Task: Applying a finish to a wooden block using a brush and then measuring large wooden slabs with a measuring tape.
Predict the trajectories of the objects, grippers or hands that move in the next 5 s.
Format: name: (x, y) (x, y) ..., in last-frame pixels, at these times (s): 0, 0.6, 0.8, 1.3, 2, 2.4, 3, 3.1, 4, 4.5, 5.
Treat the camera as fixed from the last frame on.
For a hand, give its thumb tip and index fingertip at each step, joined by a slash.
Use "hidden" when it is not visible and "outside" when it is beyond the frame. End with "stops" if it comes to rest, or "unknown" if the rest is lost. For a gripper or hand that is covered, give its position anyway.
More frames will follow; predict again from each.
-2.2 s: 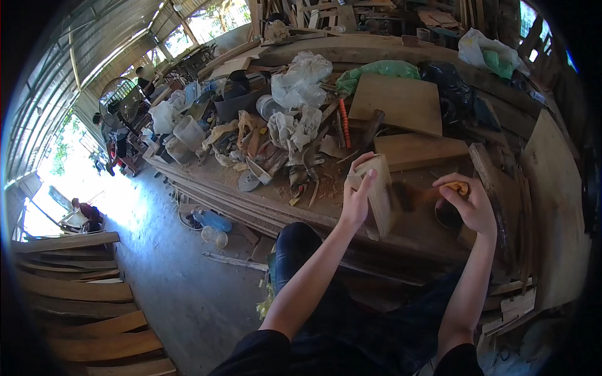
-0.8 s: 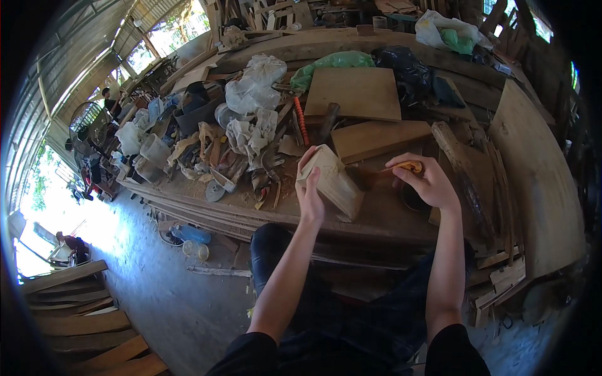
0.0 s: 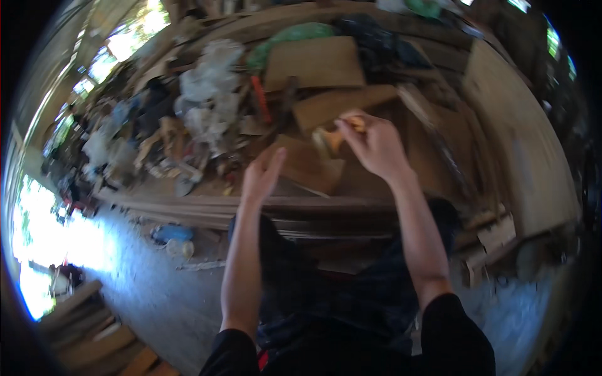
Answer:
small wooden block: (306, 167) (301, 177) (328, 180) (325, 182) (323, 183) (308, 172) (291, 191) (294, 190) (308, 179) (299, 185) (308, 189)
paintbrush with orange wooden handle: (337, 136) (332, 164) (352, 139) (345, 164) (352, 147) (341, 142) (288, 170) (289, 169) (368, 144) (307, 177) (295, 178)
left hand: (281, 151)/(275, 148) (293, 165)/(280, 156) (313, 151)/(298, 136) (314, 150)/(302, 140) (312, 156)/(302, 156) (300, 159)/(288, 161) (292, 196)/(276, 180) (290, 196)/(274, 180) (293, 195)/(278, 185) (296, 196)/(281, 182) (291, 198)/(278, 183)
right hand: (340, 126)/(343, 130) (342, 133)/(351, 144) (358, 125)/(359, 136) (346, 141)/(354, 152) (365, 129)/(363, 136) (360, 126)/(356, 131) (304, 155)/(304, 155) (300, 155)/(301, 156) (367, 122)/(378, 132) (302, 166)/(314, 171) (303, 163)/(306, 163)

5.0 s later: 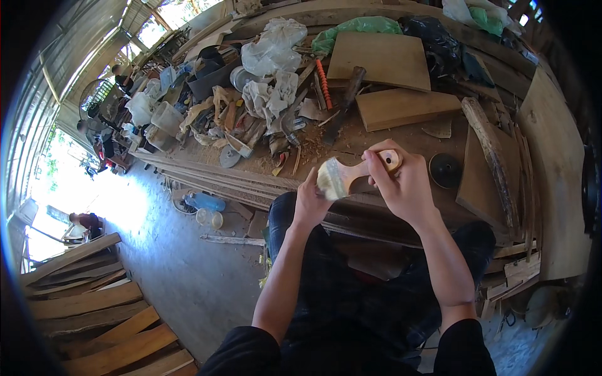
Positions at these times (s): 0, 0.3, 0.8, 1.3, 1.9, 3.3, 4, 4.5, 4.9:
small wooden block: (356, 184) (345, 178) (359, 173) (362, 172) (377, 148) (371, 159) (370, 153) stops
paintbrush with orange wooden handle: (354, 172) (383, 163) (428, 148) (420, 147) (449, 131) (461, 140) (452, 144) (451, 132) (410, 160)
left hand: (337, 190)/(326, 173) (341, 190)/(326, 170) (342, 190)/(324, 169) (353, 187)/(344, 157) (391, 168)/(379, 141) (364, 175)/(353, 151) (365, 170)/(355, 144) (364, 166)/(355, 137) (363, 170)/(353, 143)
right hand: (365, 157)/(367, 158) (393, 145)/(398, 154) (443, 123)/(449, 140) (436, 125)/(438, 137) (495, 114)/(481, 120) (480, 127)/(475, 130) (473, 139)/(468, 140) (469, 128)/(465, 126) (403, 151)/(414, 157)

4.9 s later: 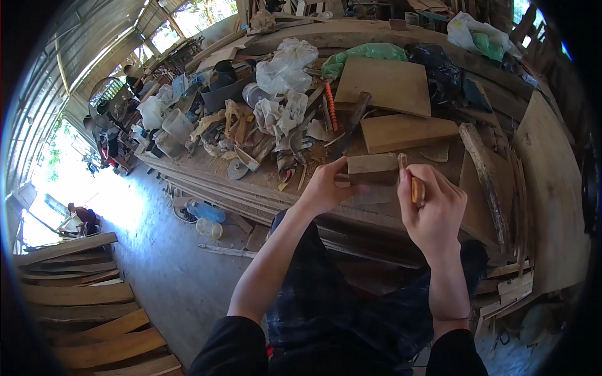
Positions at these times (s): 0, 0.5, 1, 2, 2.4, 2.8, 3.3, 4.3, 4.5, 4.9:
small wooden block: (373, 174) (381, 169) (376, 178) (374, 168) (372, 175) (374, 177) (377, 182) (348, 191) (358, 178) (333, 183)
paintbrush with orange wooden handle: (409, 180) (383, 184) (394, 179) (376, 186) (432, 171) (386, 193) (390, 185) (387, 193) (414, 176) (424, 172)
left hand: (367, 190)/(359, 165) (359, 186)/(360, 165) (362, 186)/(360, 163) (359, 190)/(355, 172) (369, 191)/(358, 170) (366, 193)/(359, 173) (362, 192)/(359, 171) (353, 196)/(353, 178) (360, 192)/(356, 173) (326, 197)/(307, 173)
right hand: (404, 173)/(413, 178) (389, 184)/(397, 178) (394, 177)/(401, 176) (376, 185)/(385, 182) (431, 161)/(434, 166) (377, 194)/(386, 196) (388, 183)/(388, 182) (387, 188)/(388, 191) (414, 167)/(413, 175) (425, 157)/(415, 161)

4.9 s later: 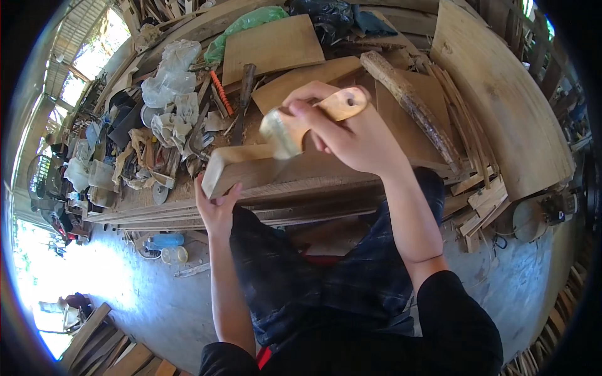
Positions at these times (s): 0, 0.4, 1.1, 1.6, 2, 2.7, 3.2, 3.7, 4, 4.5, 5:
small wooden block: (240, 169) (215, 199) (227, 203) (248, 184) (238, 182) (229, 202) (256, 187) (238, 190) (249, 190) (252, 184) (244, 182)
paintbrush with orange wooden handle: (306, 123) (250, 175) (254, 187) (285, 148) (273, 154) (252, 177) (287, 139) (263, 168) (284, 148) (268, 139) (269, 139)
left hand: (237, 186)/(212, 170) (228, 211)/(211, 200) (240, 207)/(217, 190) (245, 205)/(220, 187) (242, 196)/(220, 174) (235, 210)/(218, 187) (242, 209)/(222, 191) (263, 206)/(225, 174) (256, 196)/(226, 170) (260, 189)/(220, 155) (226, 184)/(223, 145)
right hand: (296, 106)/(292, 115) (245, 171)/(249, 177) (249, 182)/(257, 182) (272, 149)/(288, 148) (266, 144)/(274, 151) (248, 165)/(248, 175) (275, 138)/(292, 145) (254, 153)/(257, 170) (274, 121)/(273, 142) (272, 130)/(262, 138) (272, 139)/(262, 140)

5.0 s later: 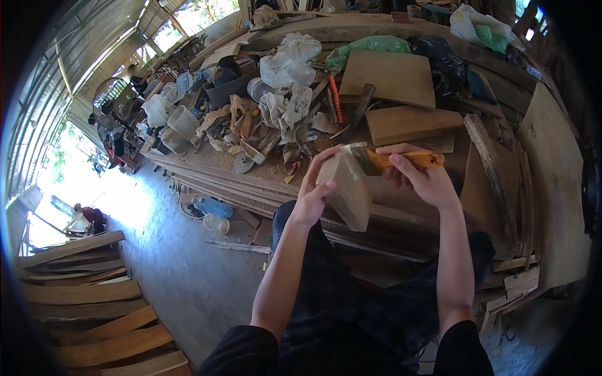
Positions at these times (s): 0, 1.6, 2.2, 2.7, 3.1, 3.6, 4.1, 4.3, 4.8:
small wooden block: (346, 188) (350, 170) (363, 163) (360, 167) (345, 172) (329, 180) (355, 152) (349, 156) (349, 157)
paintbrush with orange wooden handle: (388, 161) (393, 169) (394, 164) (392, 170) (380, 171) (366, 184) (407, 149) (393, 157) (377, 183)
left hand: (332, 184)/(336, 148) (324, 149)/(341, 132) (340, 124)/(362, 125) (342, 136)/(358, 127) (317, 150)/(332, 135) (309, 174)/(303, 152) (333, 142)/(327, 130) (323, 142)/(322, 131) (325, 138)/(329, 132)
right hand: (392, 162)/(379, 159) (381, 169)/(384, 173) (396, 159)/(385, 161) (389, 177)/(385, 181) (380, 182)/(369, 178) (363, 189)/(361, 187) (401, 159)/(402, 150) (389, 168)/(389, 160) (379, 182)/(371, 172)

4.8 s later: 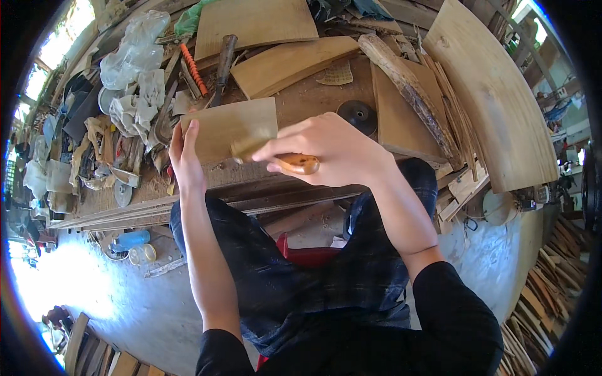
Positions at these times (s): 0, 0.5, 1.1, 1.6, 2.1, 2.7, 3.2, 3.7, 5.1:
small wooden block: (229, 131) (229, 135) (239, 137) (247, 132) (250, 125) (280, 105) (263, 114) (280, 95) (254, 114)
paintbrush with orange wooden handle: (273, 157) (279, 122) (280, 136) (325, 100) (303, 100) (339, 63) (312, 83) (334, 68) (286, 98)
left hand: (191, 122)/(194, 112) (175, 127)/(193, 115) (238, 145)/(214, 125) (244, 158)/(215, 127) (265, 124)/(225, 93) (284, 113)/(245, 84) (258, 132)/(222, 116) (277, 101)/(249, 77) (240, 121)/(229, 97)
right hand: (276, 155)/(260, 145) (281, 144)/(265, 132) (279, 163)/(265, 144) (323, 95)/(325, 97) (323, 99)/(324, 102) (364, 55)/(346, 61) (315, 76)/(324, 87) (347, 51)/(336, 69) (306, 99)/(292, 93)

